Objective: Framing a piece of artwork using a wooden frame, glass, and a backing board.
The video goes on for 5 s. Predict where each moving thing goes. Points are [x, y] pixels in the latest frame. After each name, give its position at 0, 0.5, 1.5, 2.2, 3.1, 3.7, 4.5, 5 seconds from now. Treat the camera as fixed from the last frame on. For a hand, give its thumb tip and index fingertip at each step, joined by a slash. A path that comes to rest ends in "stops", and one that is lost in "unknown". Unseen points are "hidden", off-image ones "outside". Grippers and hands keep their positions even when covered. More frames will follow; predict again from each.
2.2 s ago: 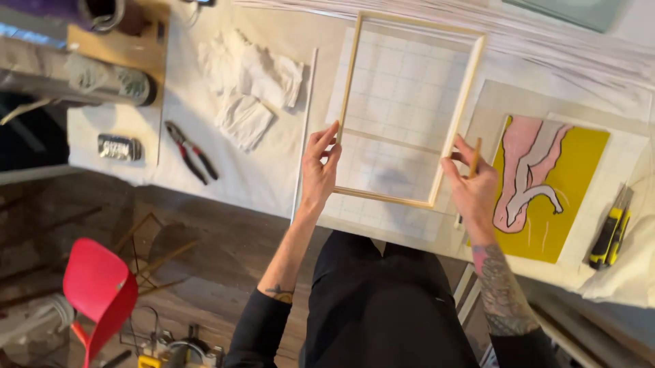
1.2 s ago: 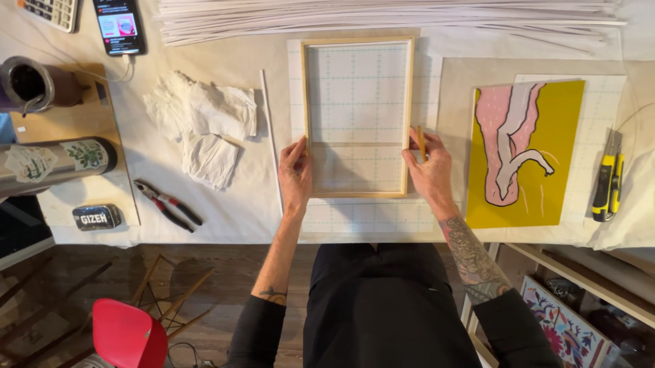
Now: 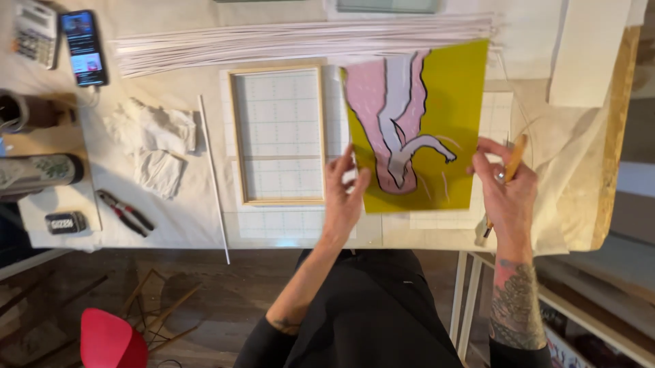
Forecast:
light wooden picture frame: [278, 134] [278, 134] [278, 134] [278, 134] [278, 134] [278, 134] [278, 134] [312, 137]
yellow and pink artwork board with white back: [414, 131] [332, 177] [232, 208] [232, 139] [255, 122] stops
flat brush with wooden handle: [509, 174] [415, 194] [407, 180] [403, 175] stops
left hand: [370, 174]/[355, 148] [278, 212]/[296, 193] [249, 195]/[257, 174] [236, 169]/[226, 154] [252, 156]/[233, 137] [251, 153]/[233, 134] [251, 157]/[232, 137] [237, 164]/[230, 143]
right hand: [477, 154]/[477, 145] [390, 189]/[393, 181] [377, 182]/[385, 158] [303, 196]/[302, 177] [316, 167]/[315, 147] [315, 165]/[315, 145] [315, 169]/[320, 148] [314, 171]/[319, 148]

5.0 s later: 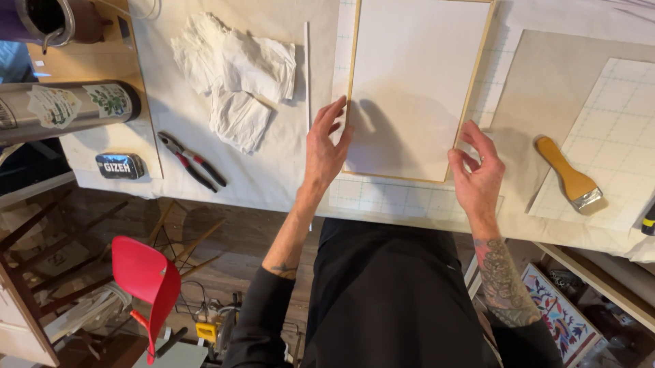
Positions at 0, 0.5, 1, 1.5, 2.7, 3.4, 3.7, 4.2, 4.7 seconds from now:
light wooden picture frame: [413, 87] [410, 85] [410, 92] [415, 89] [404, 93] [407, 94] [390, 93] [387, 98] [359, 108]
yellow and pink artwork board with white back: [413, 88] [409, 85] [409, 92] [414, 89] [404, 92] [406, 93] [390, 90] [377, 79] [359, 93]
left hand: [349, 127]/[344, 96] [354, 166]/[350, 128] [354, 164]/[354, 128] [371, 124]/[378, 53] [376, 142]/[353, 98] [386, 135]/[360, 98] [430, 130]/[392, 91] [425, 123]/[380, 74] [374, 116]/[346, 76]
right hand: [453, 152]/[468, 123] [440, 167]/[460, 131] [441, 165]/[454, 131] [450, 117]/[485, 39] [434, 135]/[451, 104] [442, 133]/[458, 106] [433, 132]/[452, 102] [411, 165]/[460, 101] [386, 106]/[379, 88]

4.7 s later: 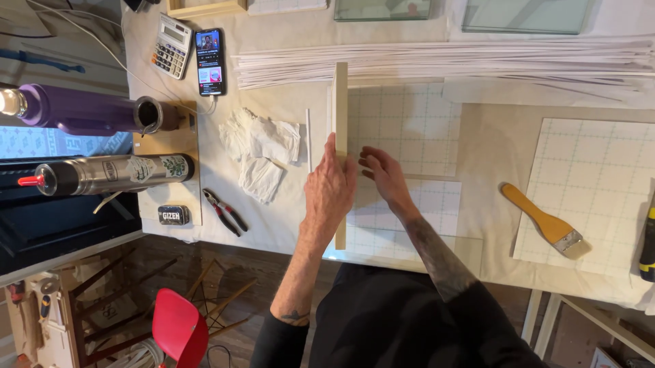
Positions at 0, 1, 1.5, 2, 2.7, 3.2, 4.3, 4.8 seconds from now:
light wooden picture frame: [341, 155] [311, 163] [354, 164] [376, 162] [388, 165] [402, 177] [376, 178] [370, 174]
yellow and pink artwork board with white back: [340, 145] [312, 165] [354, 164] [376, 164] [387, 167] [399, 178] [377, 179] [370, 175]
left hand: [352, 160]/[332, 134] [260, 189]/[273, 166] [284, 194]/[301, 169] [295, 193]/[318, 172] [298, 199]/[317, 170] [305, 198]/[328, 177] [294, 196]/[330, 178] [289, 194]/[325, 179]
right hand: [371, 158]/[366, 146] [392, 147]/[384, 141] [439, 159]/[424, 148] [460, 171]/[442, 166] [472, 197]/[456, 173] [482, 204]/[470, 175] [519, 210]/[533, 189] [547, 222]/[558, 210]

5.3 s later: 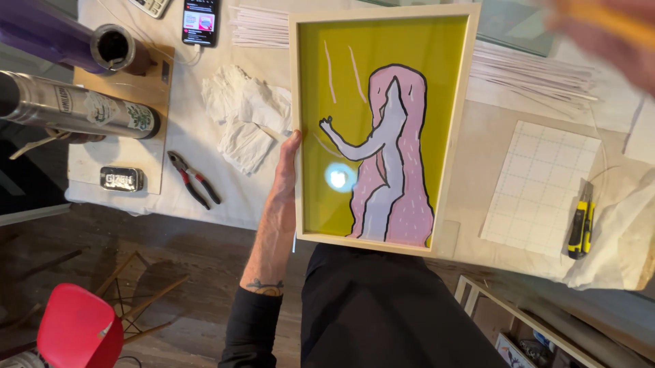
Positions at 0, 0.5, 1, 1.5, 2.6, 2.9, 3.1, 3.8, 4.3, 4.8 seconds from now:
light wooden picture frame: [377, 131] [383, 138] [387, 135] [407, 132] [406, 132] [400, 140] [403, 130] [413, 124] [403, 117] [395, 120]
yellow and pink artwork board with white back: [377, 132] [383, 138] [387, 136] [407, 133] [405, 133] [400, 140] [402, 132] [412, 125] [402, 119] [393, 122]
flat brush with wooden handle: [604, 18] [506, 41] [373, 73] [318, 268] [404, 147] [367, 342] [423, 53] [386, 324] [542, 220] [512, 225]
left hand: [296, 133]/[324, 125] [303, 135]/[327, 127] [306, 135]/[333, 130] [318, 130]/[345, 125] [318, 135]/[342, 129] [315, 137]/[341, 129] [314, 133]/[341, 127] [322, 124]/[344, 116] [308, 118]/[330, 107] [293, 116]/[323, 105]
right hand: [559, 116]/[539, 78] [480, 226]/[453, 205] [455, 188]/[423, 167] [376, 225]/[366, 224] [397, 275]/[359, 264] [402, 273]/[379, 264] [400, 210]/[373, 190] [414, 277]/[382, 260] [449, 347]/[418, 330] unknown

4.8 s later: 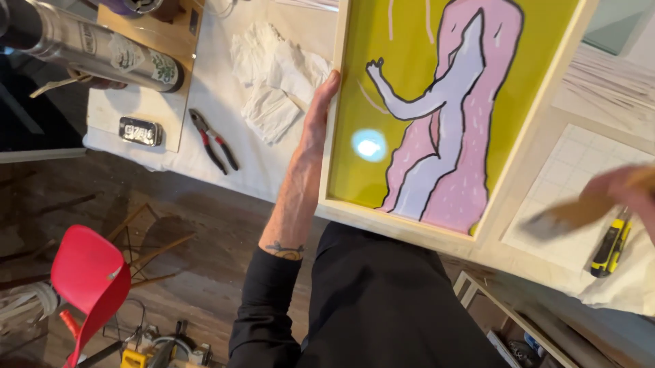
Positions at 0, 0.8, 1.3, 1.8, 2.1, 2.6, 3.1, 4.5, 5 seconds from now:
light wooden picture frame: [445, 92] [463, 92] [464, 73] [476, 79] [481, 74] [486, 78] [493, 92] [497, 85] [492, 71]
yellow and pink artwork board with white back: [443, 94] [460, 93] [462, 74] [474, 80] [479, 75] [484, 79] [491, 92] [495, 85] [490, 71]
flat brush with wooden handle: [567, 224] [521, 228] hidden hidden hidden hidden hidden hidden [487, 119]
left hand: [333, 73]/[366, 66] [331, 64]/[369, 58] [329, 49]/[366, 45] [331, 37]/[373, 32] [333, 42]/[377, 34] [328, 47]/[386, 37] [340, 52]/[397, 43] [358, 64]/[405, 64] [360, 59]/[409, 62]

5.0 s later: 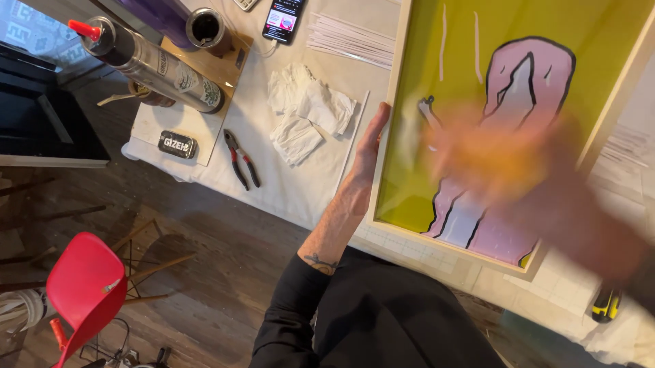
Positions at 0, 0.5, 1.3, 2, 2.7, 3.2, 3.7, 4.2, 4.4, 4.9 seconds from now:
light wooden picture frame: [496, 123] [501, 120] [499, 124] [477, 136] [459, 123] [463, 120] [461, 134] [462, 126] [467, 125] [482, 131]
yellow and pink artwork board with white back: [494, 123] [499, 121] [497, 125] [475, 137] [459, 124] [463, 120] [461, 135] [462, 127] [467, 126] [481, 132]
flat brush with wooden handle: [491, 162] [422, 275] [406, 213] [581, 97] outside [642, 328] [631, 349] [523, 253] [530, 233] [556, 232]
left hand: [381, 106]/[423, 111] [382, 108]/[423, 115] [379, 111]/[424, 115] [367, 108]/[411, 109] [354, 103]/[397, 101] [354, 102]/[399, 99] [352, 102]/[395, 97] [354, 92]/[394, 90] [353, 90]/[391, 90] [365, 89]/[409, 93]
right hand: [461, 170]/[457, 170] [418, 258]/[436, 267] [408, 205]/[438, 228] [514, 154]/[499, 160] [483, 355]/[491, 343] outside/[487, 361] [633, 324]/[626, 324] [514, 243]/[519, 252] [507, 246]/[510, 249] [540, 223]/[529, 233]

